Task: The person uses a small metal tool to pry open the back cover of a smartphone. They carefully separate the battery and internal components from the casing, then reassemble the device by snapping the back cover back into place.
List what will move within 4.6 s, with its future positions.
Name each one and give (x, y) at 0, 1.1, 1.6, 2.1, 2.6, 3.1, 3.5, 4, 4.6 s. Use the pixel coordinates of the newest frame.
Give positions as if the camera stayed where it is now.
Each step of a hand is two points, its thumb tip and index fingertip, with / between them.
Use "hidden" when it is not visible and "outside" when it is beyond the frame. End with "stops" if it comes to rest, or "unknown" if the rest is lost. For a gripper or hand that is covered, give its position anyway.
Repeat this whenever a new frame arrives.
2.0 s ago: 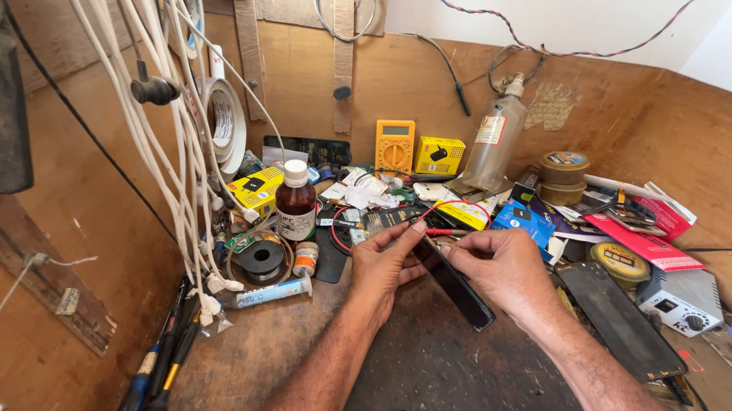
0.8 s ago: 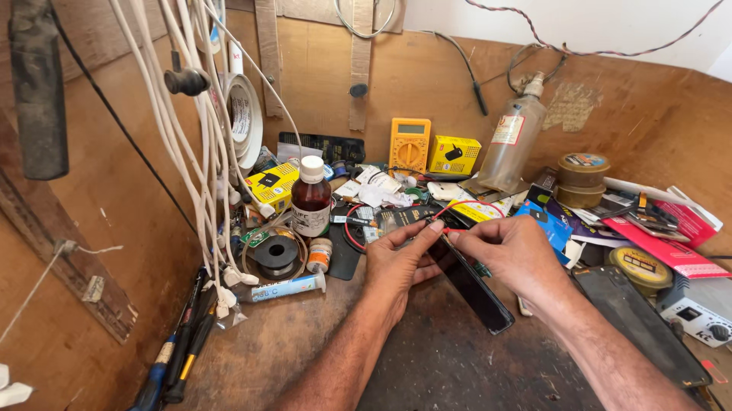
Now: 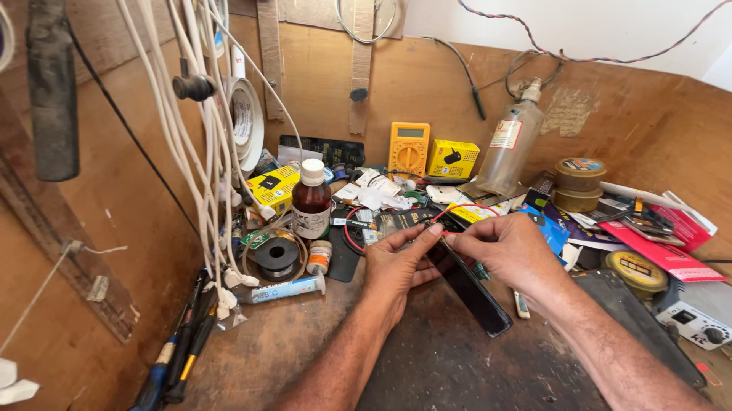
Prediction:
black smartphone: (468, 285) (465, 269) (448, 275) (447, 273) (451, 258) (443, 258) (447, 266) stops
dark phone back cover: (636, 321) (636, 321) (636, 321) (633, 328) (574, 272) (533, 279) (527, 276) (512, 269) (462, 249)
left hand: (434, 228)/(432, 227) (437, 229)/(452, 231) (432, 229)/(443, 237) (406, 222)/(440, 229) (443, 255)/(442, 228) (440, 249)/(437, 229) (428, 243)/(457, 241) (444, 262)/(435, 234) (449, 262)/(446, 238)
right hand: (451, 239)/(455, 252) (457, 295)/(478, 265) (588, 287)/(632, 261) (625, 324)/(653, 280) (580, 253)/(549, 257) (566, 258)/(505, 243) (557, 260)/(505, 242) (532, 255)/(500, 245) (456, 249)/(469, 233)

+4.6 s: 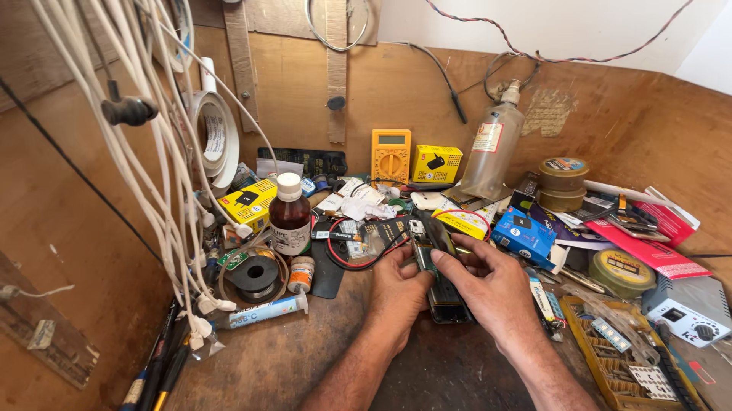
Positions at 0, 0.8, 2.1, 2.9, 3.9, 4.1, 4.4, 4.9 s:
black smartphone: (432, 272) (423, 262) (427, 267) (429, 264) (454, 269) (459, 274) (459, 280) (456, 280)
dark phone back cover: (444, 260) (435, 259) (430, 260) (425, 260) hidden hidden hidden hidden
left hand: (433, 272)/(429, 246) (431, 258)/(434, 250) (413, 248)/(435, 253) (411, 250)/(428, 249) (417, 246)/(414, 218) (419, 255)/(417, 240) (422, 264)/(421, 248) (428, 268)/(427, 253)
right hand: (439, 259)/(451, 241) (427, 260)/(451, 242) (426, 254)/(440, 234) (425, 295)/(436, 255) (492, 285)/(485, 262) (486, 284)/(490, 262) (481, 287)/(483, 270) (467, 288)/(480, 270)

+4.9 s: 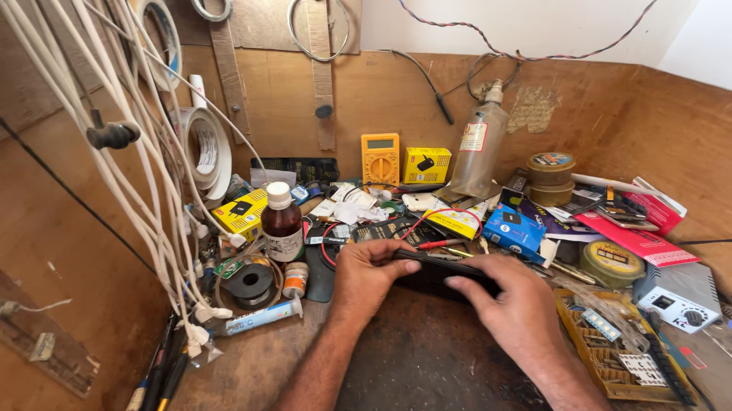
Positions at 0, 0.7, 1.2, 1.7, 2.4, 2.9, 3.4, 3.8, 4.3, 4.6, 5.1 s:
black smartphone: (443, 276) (451, 259) (433, 268) (429, 266) (431, 273) (445, 279) (443, 274) (449, 264) (440, 261) (399, 250) (391, 254)
left hand: (416, 267)/(414, 251) (415, 248)/(416, 231) (414, 245)/(414, 227) (398, 239)/(398, 224) (420, 253)/(418, 237) (426, 268)/(424, 256) (425, 266)/(422, 252) (424, 274)/(420, 247) (426, 246)/(431, 243) (382, 234)/(393, 223) (368, 229)/(381, 226)
right hand: (453, 283)/(465, 265) (464, 256)/(460, 246) (426, 245)/(423, 222) (446, 267)/(443, 243) (446, 281)/(450, 259) (465, 289)/(464, 272) (470, 290)/(471, 273) (479, 277)/(476, 266) (449, 247)/(445, 240) (412, 267)/(421, 264) (415, 286)/(421, 266)

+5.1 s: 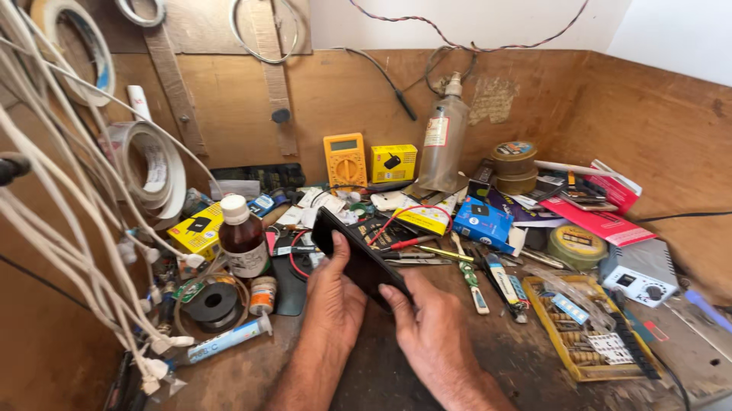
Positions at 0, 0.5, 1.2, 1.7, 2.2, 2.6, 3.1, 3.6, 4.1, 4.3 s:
black smartphone: (361, 259) (360, 269) (390, 276) (390, 280) (389, 278) (388, 278) (386, 274) (362, 267) stops
left hand: (336, 236)/(351, 231) (358, 232)/(356, 234) (382, 259)/(371, 244) (381, 261)/(375, 246) (381, 260)/(375, 244) (379, 259)/(374, 244) (375, 256)/(368, 240) (337, 234)/(356, 230) (353, 227)/(361, 227) (360, 229)/(357, 226)
right hand: (388, 289)/(392, 269) (407, 295)/(410, 284) (479, 263)/(467, 245) (479, 256)/(478, 250) (490, 269)/(489, 261) (487, 261)/(486, 257) (482, 262)/(487, 259) (479, 244)/(483, 234) (462, 252)/(462, 243) (456, 252)/(453, 244)

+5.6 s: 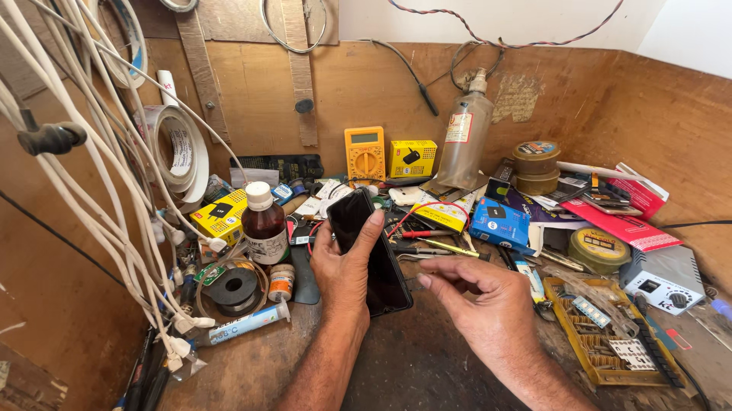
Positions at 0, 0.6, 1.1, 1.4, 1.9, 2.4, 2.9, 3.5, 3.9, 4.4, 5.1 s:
black smartphone: (371, 252) (370, 253) (372, 251) (369, 251) (365, 250) (364, 250) (366, 250) (371, 242) (371, 242) (358, 241) (374, 255)
left hand: (377, 217)/(360, 211) (375, 218)/(358, 212) (383, 219)/(357, 207) (378, 219)/(354, 210) (369, 216)/(352, 209) (370, 217)/(351, 210) (377, 224)/(350, 212) (367, 233)/(354, 214) (367, 233)/(354, 211) (350, 230)/(336, 215) (366, 241)/(334, 217)
right hand: (427, 280)/(428, 268) (437, 280)/(433, 273) (427, 282)/(428, 280) (423, 280)/(426, 271) (436, 285)/(432, 267) (423, 276)/(422, 279) (425, 269)/(427, 277) (425, 267)/(423, 273) (410, 274)/(408, 276) (405, 286)/(406, 255) (412, 282)/(411, 263)

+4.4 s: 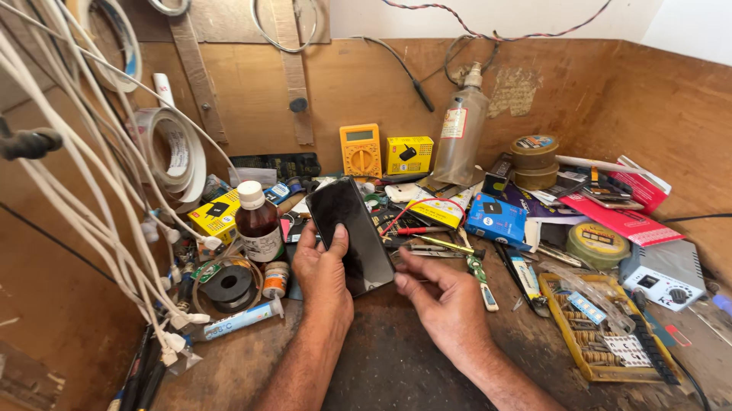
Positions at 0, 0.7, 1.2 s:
black smartphone: (351, 237) (367, 251) (376, 258)
left hand: (342, 227)/(329, 211) (360, 238)/(328, 214) (389, 241)/(348, 211)
right hand: (397, 282)/(398, 251) (404, 277)/(404, 259) (449, 250)/(428, 250)

